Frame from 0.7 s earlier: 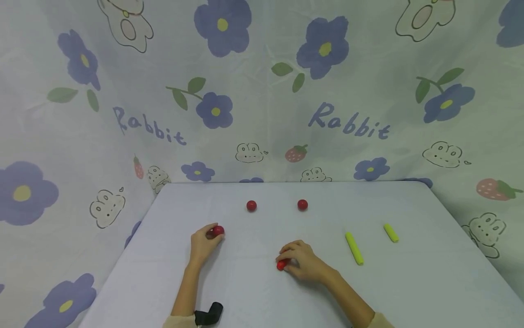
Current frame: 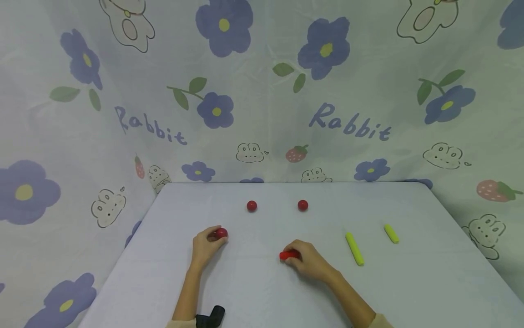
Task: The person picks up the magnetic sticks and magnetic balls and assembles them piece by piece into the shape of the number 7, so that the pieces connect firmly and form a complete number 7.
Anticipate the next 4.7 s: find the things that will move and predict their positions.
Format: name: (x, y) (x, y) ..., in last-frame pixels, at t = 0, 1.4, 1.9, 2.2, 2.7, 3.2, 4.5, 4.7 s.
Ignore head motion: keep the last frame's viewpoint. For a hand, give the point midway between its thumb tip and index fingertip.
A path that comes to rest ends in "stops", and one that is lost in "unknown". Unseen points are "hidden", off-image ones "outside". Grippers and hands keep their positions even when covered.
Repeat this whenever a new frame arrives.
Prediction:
red magnetic ball: (222, 234) (239, 238) (246, 239) (250, 240) (253, 240) (257, 241) (266, 242) (267, 242)
short red magnetic stick: (289, 255) (291, 243) stops
left hand: (217, 235) (235, 240) (242, 241) (246, 242) (249, 243) (254, 244) (263, 245) (264, 245)
right hand: (280, 260) (283, 248) (282, 247) stops

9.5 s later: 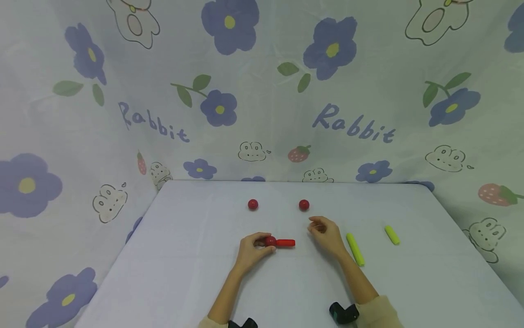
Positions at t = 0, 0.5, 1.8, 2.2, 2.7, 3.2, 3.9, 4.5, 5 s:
red magnetic ball: (304, 205) (304, 205) (304, 205) (304, 204) (305, 204) (306, 209) (308, 219) (308, 226) (307, 234)
right hand: (306, 226) (307, 214) (302, 202) (299, 203) (300, 205) (302, 210) (304, 220) (304, 227) (303, 236)

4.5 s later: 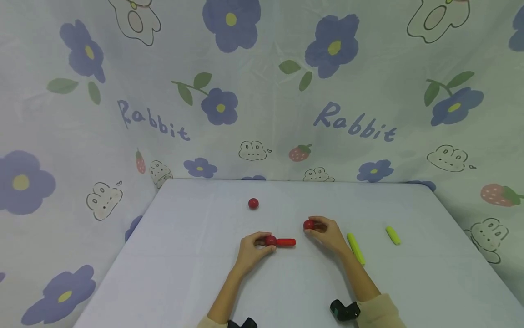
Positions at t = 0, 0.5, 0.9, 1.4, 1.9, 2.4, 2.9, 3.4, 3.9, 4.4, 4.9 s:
red magnetic ball: (309, 225) (308, 233) (308, 238) (308, 242) (307, 244) (306, 244) (305, 244) (302, 244) (302, 244) (302, 244) (303, 240)
right hand: (304, 227) (303, 235) (304, 241) (303, 245) (302, 247) (301, 246) (300, 247) (297, 247) (296, 247) (297, 247) (299, 243)

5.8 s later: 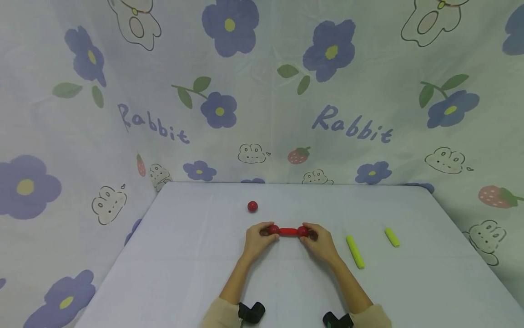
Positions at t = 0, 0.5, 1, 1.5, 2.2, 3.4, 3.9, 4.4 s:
right hand: (298, 234) (298, 233) (299, 234) (299, 231) (299, 230) (329, 243) (355, 248) (356, 256)

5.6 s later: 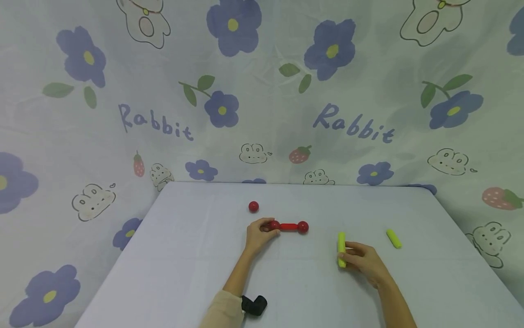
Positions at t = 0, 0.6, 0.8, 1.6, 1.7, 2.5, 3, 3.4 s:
long yellow magnetic stick: (341, 250) (330, 250) (326, 250) (313, 250) (310, 249) (304, 247) (303, 245) (300, 246)
right hand: (339, 252) (327, 252) (324, 253) (309, 251) (308, 251) (300, 247) (299, 246) (296, 245)

